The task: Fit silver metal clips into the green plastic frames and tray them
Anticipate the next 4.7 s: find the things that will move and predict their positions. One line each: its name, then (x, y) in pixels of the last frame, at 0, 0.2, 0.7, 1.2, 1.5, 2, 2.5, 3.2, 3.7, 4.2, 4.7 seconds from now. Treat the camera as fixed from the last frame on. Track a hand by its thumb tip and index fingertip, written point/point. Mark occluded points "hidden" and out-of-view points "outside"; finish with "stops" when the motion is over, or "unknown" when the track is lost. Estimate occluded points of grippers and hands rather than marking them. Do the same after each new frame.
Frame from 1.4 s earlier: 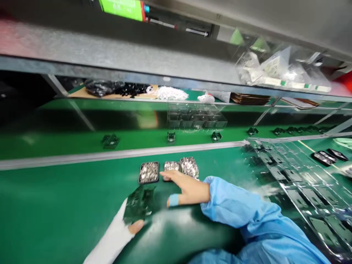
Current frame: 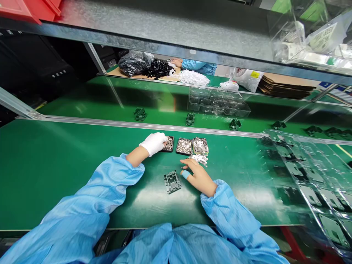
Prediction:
green plastic frame: (172, 182) (172, 182) (172, 182) (172, 182) (172, 181) (171, 178) (167, 178) (167, 177) (168, 178) (172, 178) (167, 177)
small silver metal clip: hidden hidden (162, 146) (169, 168) (180, 167) (178, 168) (173, 170) (173, 170) hidden hidden hidden
left hand: (164, 144)/(164, 146) (164, 140)/(164, 143) (163, 146)/(162, 148) (171, 166)/(170, 169) (170, 182)/(168, 165) (172, 188)/(170, 167) (171, 184)/(171, 170) (171, 185)/(173, 172) (169, 176)/(173, 171) (175, 183)/(174, 169) (165, 169)/(165, 159)
right hand: (183, 172)/(179, 162) (183, 172)/(179, 163) (182, 167)/(178, 160) (173, 172)/(168, 171) (184, 164)/(183, 167) (182, 168)/(181, 170) (177, 177)/(174, 178) (176, 175)/(174, 177) (175, 177)/(173, 177) (180, 168)/(178, 167) (188, 148)/(185, 148)

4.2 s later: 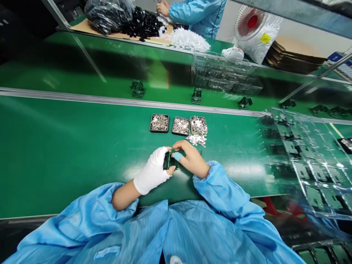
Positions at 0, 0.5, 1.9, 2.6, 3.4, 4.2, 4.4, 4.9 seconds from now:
green plastic frame: (170, 161) (164, 159) (164, 159) (164, 159) (164, 159) (166, 160) (166, 160) (165, 168)
small silver metal clip: hidden hidden (165, 144) (163, 153) (170, 151) (170, 151) (172, 152) hidden
left hand: (173, 164)/(171, 150) (161, 151)/(160, 140) (161, 150)/(164, 148) (163, 154)/(161, 158) (170, 163)/(168, 151) (169, 164)/(168, 153) (171, 167)/(169, 151) (164, 158)/(163, 163)
right hand: (177, 149)/(175, 148) (186, 128)/(182, 128) (167, 144)/(166, 138) (165, 157)/(166, 158) (174, 156)/(171, 158) (177, 157)/(172, 157) (176, 156)/(172, 155) (172, 161)/(168, 160)

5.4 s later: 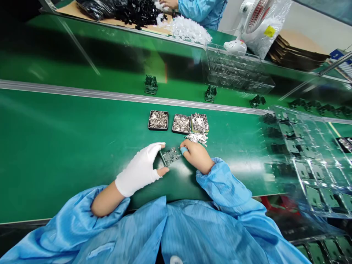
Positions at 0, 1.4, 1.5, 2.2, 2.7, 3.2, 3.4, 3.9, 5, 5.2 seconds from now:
small silver metal clip: hidden hidden hidden hidden hidden hidden (204, 141) (196, 138) (174, 151) hidden
left hand: (168, 163)/(164, 146) (159, 165)/(161, 147) (159, 165)/(161, 147) (159, 165)/(161, 147) (164, 167)/(160, 149) (169, 165)/(169, 147) (169, 166)/(169, 147) (164, 156)/(164, 147) (168, 154)/(172, 151) (169, 155)/(173, 151)
right hand: (185, 148)/(182, 147) (183, 158)/(177, 158) (183, 160)/(177, 159) (184, 161)/(177, 161) (179, 152)/(178, 151) (206, 143)/(203, 143) (208, 144)/(205, 144) (198, 142)/(195, 139) (179, 152)/(176, 154) (176, 156)/(172, 156)

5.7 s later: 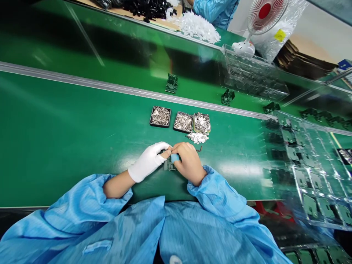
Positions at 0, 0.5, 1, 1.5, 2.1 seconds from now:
green plastic frame: (170, 163) (171, 162) (172, 158) (126, 112) (93, 58)
left hand: (171, 152)/(171, 152) (165, 148)/(163, 136) (157, 142)/(157, 135) (129, 119)/(126, 104) (99, 65)/(86, 54)
right hand: (175, 156)/(171, 155) (179, 150)/(177, 147) (172, 170)/(173, 147) (172, 158)/(172, 142) (172, 166)/(165, 160)

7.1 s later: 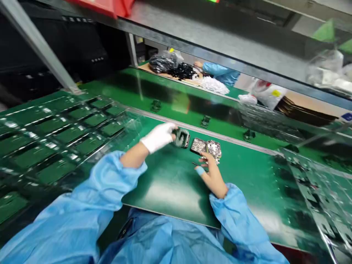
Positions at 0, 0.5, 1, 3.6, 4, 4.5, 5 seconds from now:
green plastic frame: (181, 138) (189, 171) (190, 171) hidden (190, 171) stops
left hand: (171, 136)/(176, 130) (175, 141)/(176, 142) (178, 138)/(176, 141) unknown
right hand: (196, 168)/(198, 155) (190, 176)/(190, 159) (194, 170)/(192, 159) (199, 167)/(202, 167) (201, 167)/(201, 168) (203, 167)/(203, 169) (197, 171)/(197, 172)

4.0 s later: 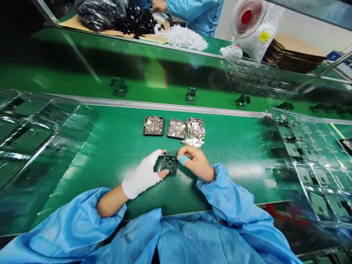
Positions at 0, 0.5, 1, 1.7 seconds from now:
green plastic frame: (169, 163) (164, 166) stops
small silver metal clip: (175, 153) (175, 152) (170, 158) (170, 158)
right hand: (178, 158)/(180, 158) (179, 159)/(180, 161) (173, 165)/(172, 167) (174, 162)/(173, 164)

